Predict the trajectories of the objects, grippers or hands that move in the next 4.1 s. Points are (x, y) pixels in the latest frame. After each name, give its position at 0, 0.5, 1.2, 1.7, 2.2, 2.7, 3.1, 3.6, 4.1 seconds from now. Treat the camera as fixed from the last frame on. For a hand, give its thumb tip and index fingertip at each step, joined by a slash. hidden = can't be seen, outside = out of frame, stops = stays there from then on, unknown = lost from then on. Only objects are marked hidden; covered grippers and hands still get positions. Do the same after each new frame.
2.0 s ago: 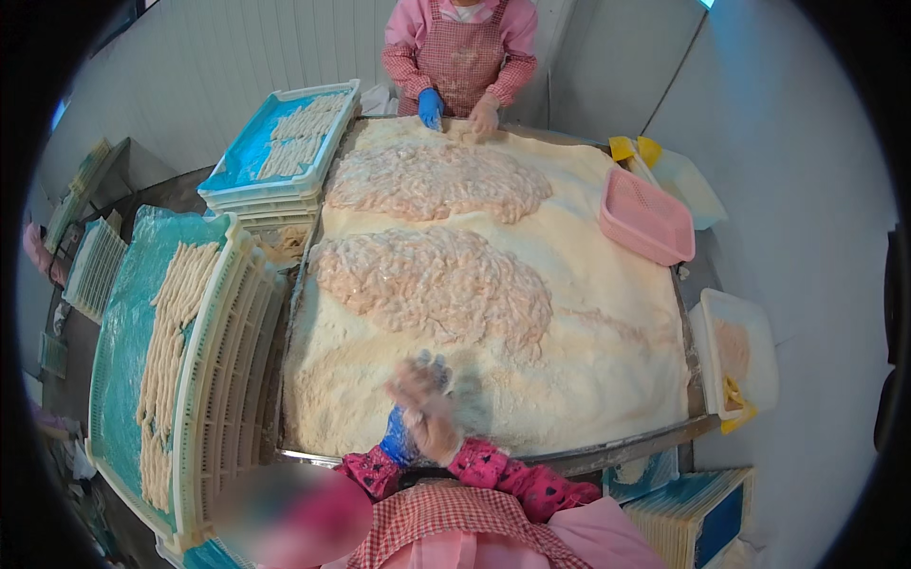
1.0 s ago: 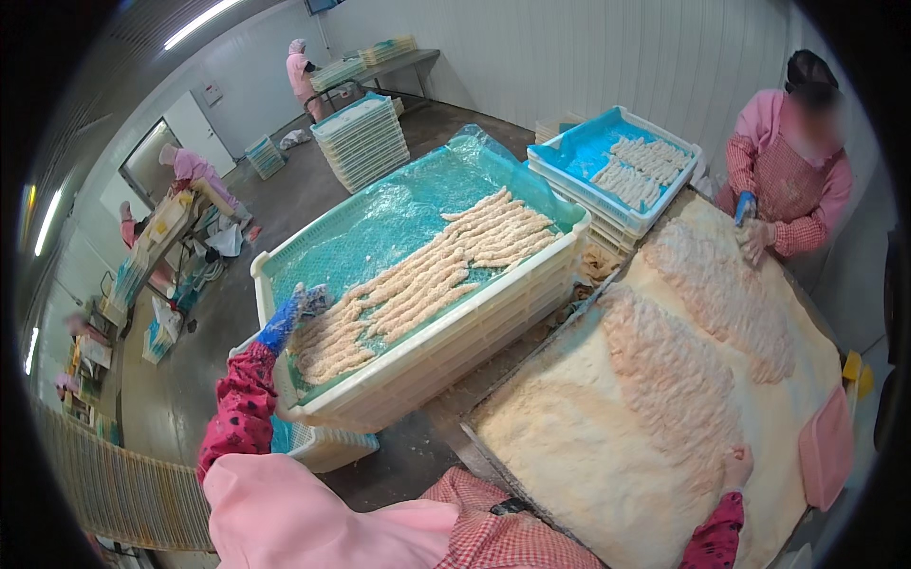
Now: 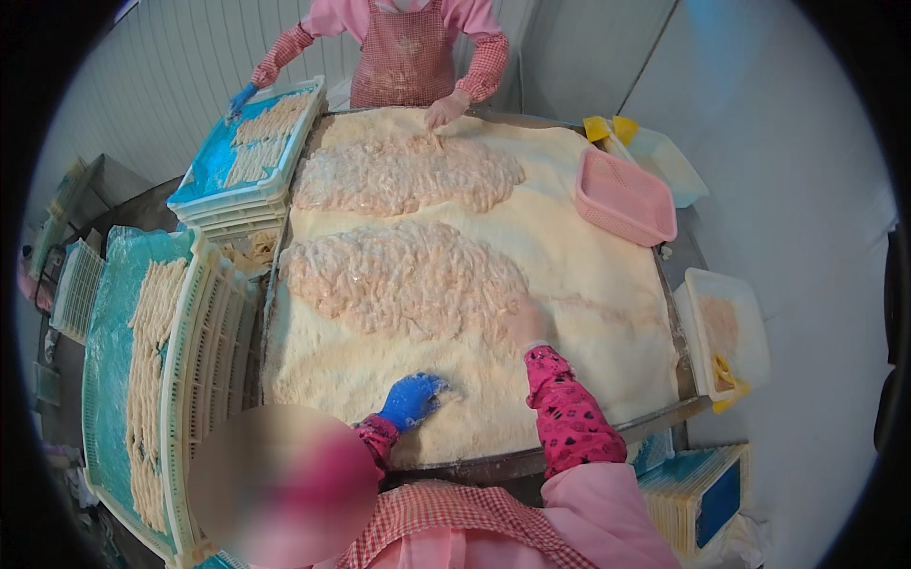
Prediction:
chicken strip: (447, 395) (435, 406) (416, 422) (422, 377) (359, 422) (111, 378) (124, 419) hidden hidden
chicken strip: hidden hidden (459, 343) (434, 359) (409, 375) (375, 422) (375, 422) (375, 422) (398, 398)
left hand: (437, 401)/(443, 385) (346, 394)/(345, 378) (420, 420)/(430, 390) (406, 389)/(402, 372) (329, 393)/(350, 385) (95, 368)/(105, 365) (109, 410)/(114, 399) (313, 435)/(313, 407) (397, 403)/(392, 372)
right hand: (507, 315)/(511, 306) (478, 371)/(473, 360) (456, 351)/(460, 337) (446, 381)/(450, 359) (433, 386)/(428, 365) (414, 386)/(401, 377) (417, 381)/(402, 371) (431, 403)/(419, 382) (388, 400)/(388, 364)

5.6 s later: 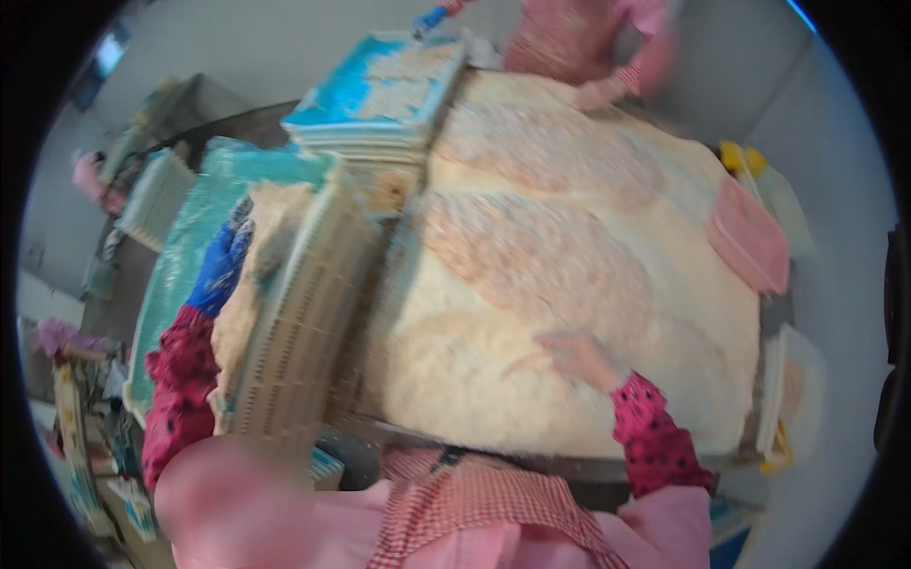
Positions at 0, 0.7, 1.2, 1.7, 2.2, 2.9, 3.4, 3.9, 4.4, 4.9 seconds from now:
chicken strip: (524, 363) (525, 364) (476, 378) (179, 403) hidden hidden hidden hidden hidden hidden
chicken strip: hidden hidden hidden hidden (529, 375) (529, 375) (529, 375) (532, 374) (542, 400) (539, 395)
left hand: (247, 226)/(248, 202) (526, 350)/(536, 348) (453, 352)/(483, 350) (162, 380)/(174, 370) (300, 395)/(296, 340) (492, 355)/(494, 340) (501, 328)/(501, 323) (493, 365)/(496, 352) (520, 365)/(545, 352) (469, 327)/(480, 341)
right hand: (554, 367)/(543, 339) (591, 378)/(598, 351) (546, 327)/(565, 304) (593, 316)/(597, 305) (589, 374)/(587, 356) (570, 405)/(570, 386) (580, 388)/(584, 368) (568, 397)/(568, 380) (542, 391)/(544, 354) (518, 384)/(516, 363)

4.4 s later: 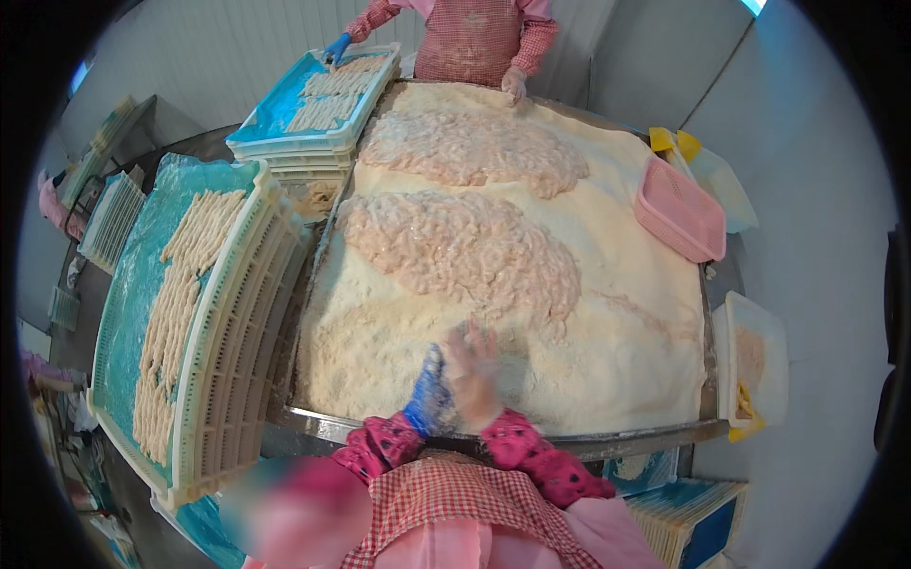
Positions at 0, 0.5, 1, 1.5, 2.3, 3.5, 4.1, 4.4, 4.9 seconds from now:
chicken strip: (450, 374) (446, 369) (441, 363) (176, 344) hidden hidden hidden hidden hidden
chicken strip: hidden hidden hidden hidden (457, 363) (447, 365) (123, 358) (156, 376) hidden
left hand: (432, 348)/(457, 335) (383, 320)/(398, 334) (439, 366)/(444, 336) (151, 337)/(172, 321) (206, 369)/(209, 304) (442, 357)/(447, 346) (116, 353)/(124, 344) (130, 365)/(138, 363) (365, 382)/(361, 338)
right hand: (449, 366)/(447, 332) (439, 371)/(436, 351) (434, 374)/(433, 331) (542, 307)/(542, 296) (505, 372)/(504, 344) (452, 356)/(447, 319) (562, 321)/(560, 306) (574, 313)/(574, 298) (548, 330)/(551, 319)

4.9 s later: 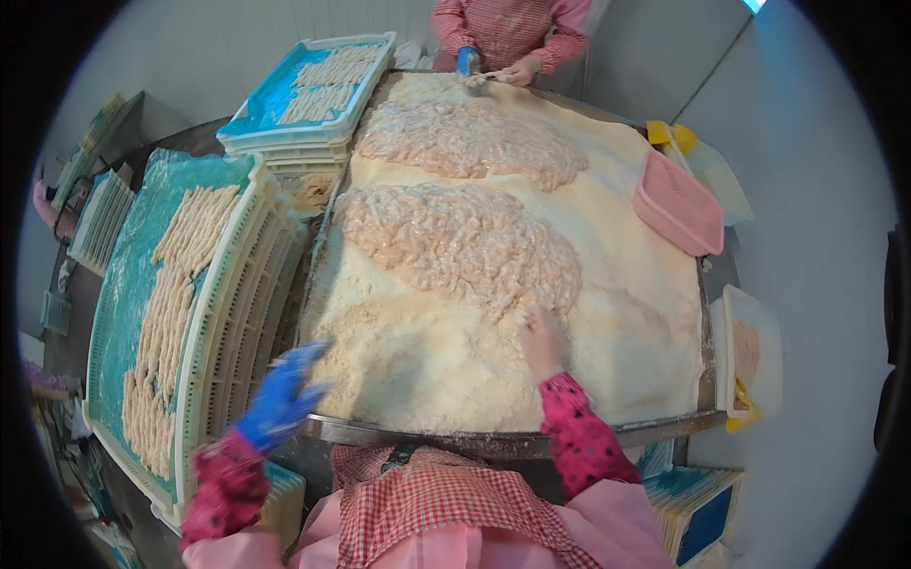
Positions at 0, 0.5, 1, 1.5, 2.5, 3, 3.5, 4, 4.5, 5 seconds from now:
chicken strip: hidden (471, 309) (440, 354) (449, 358) (136, 333) hidden hidden hidden hidden hidden
chicken strip: hidden hidden hidden hidden hidden hidden (492, 280) (446, 356) (462, 351) (402, 357)
left hand: (332, 388)/(328, 344) (370, 381)/(356, 339) (412, 364)/(420, 339) (438, 352)/(444, 336) (132, 313)/(143, 306) (199, 362)/(183, 315) (410, 374)/(418, 351) (395, 390)/(394, 337) (452, 360)/(455, 341) (387, 342)/(404, 333)
right hand: (520, 329)/(523, 319) (473, 320)/(476, 305) (500, 367)/(497, 346) (442, 350)/(441, 316) (518, 285)/(510, 279) (484, 312)/(480, 296) (495, 288)/(490, 276) (475, 365)/(470, 334) (480, 354)/(479, 328) (398, 327)/(401, 287)

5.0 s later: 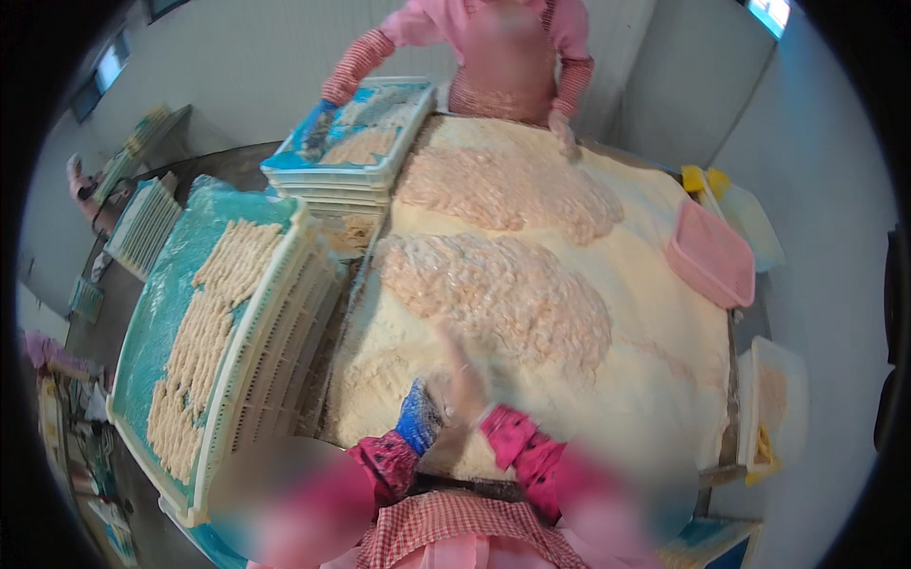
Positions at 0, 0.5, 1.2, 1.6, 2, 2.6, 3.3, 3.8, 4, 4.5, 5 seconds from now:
chicken strip: (440, 395) (202, 225) hidden hidden hidden hidden hidden hidden hidden hidden hidden
chicken strip: hidden hidden (495, 413) (495, 413) (493, 422) (236, 293) hidden hidden hidden hidden hidden
chicken strip: hidden hidden hidden hidden hidden hidden (488, 410) (504, 400) (517, 412) (456, 409) (446, 413)
left hand: (427, 379)/(446, 372) (192, 213)/(203, 211) (369, 332)/(378, 290) (455, 416)/(470, 396) (486, 401)/(496, 385) (209, 276)/(232, 268) (251, 275)/(266, 258) (500, 410)/(505, 394) (455, 402)/(469, 391) (452, 404)/(457, 395) (439, 394)/(451, 383)
right hand: (438, 368)/(447, 330) (500, 299)/(506, 286) (532, 418)/(546, 389) (544, 431)/(553, 407) (487, 412)/(502, 377) (542, 352)/(547, 332) (560, 415)/(560, 401) (561, 425)/(564, 409) (544, 434)/(541, 416) (538, 419)/(529, 404) (536, 424)/(535, 407)

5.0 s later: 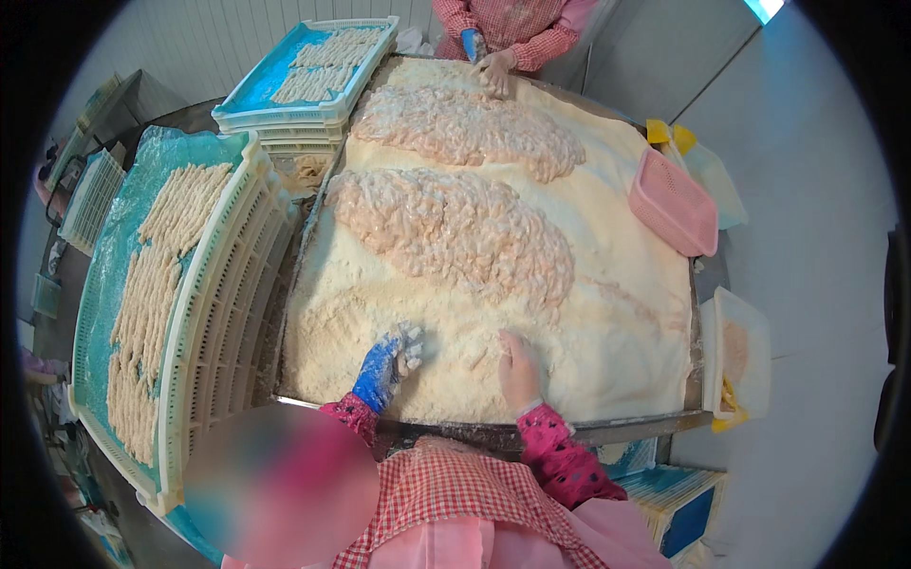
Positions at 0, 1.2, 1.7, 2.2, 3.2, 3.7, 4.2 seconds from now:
chicken strip: (406, 353) (417, 343) (84, 355) hidden hidden hidden hidden
chicken strip: hidden hidden hidden (492, 238) (433, 343) (405, 351) (83, 349)
left hand: (397, 333)/(408, 321) (398, 336)/(419, 322) (81, 339)/(96, 327) (87, 352)/(88, 342) (417, 321)/(444, 307) (383, 333)/(404, 327) (66, 348)/(77, 322)
right hand: (499, 357)/(496, 340) (414, 345)/(413, 303) (483, 254)/(484, 246) (487, 252)/(485, 241) (447, 371)/(440, 345) (412, 340)/(414, 300) (489, 277)/(484, 270)

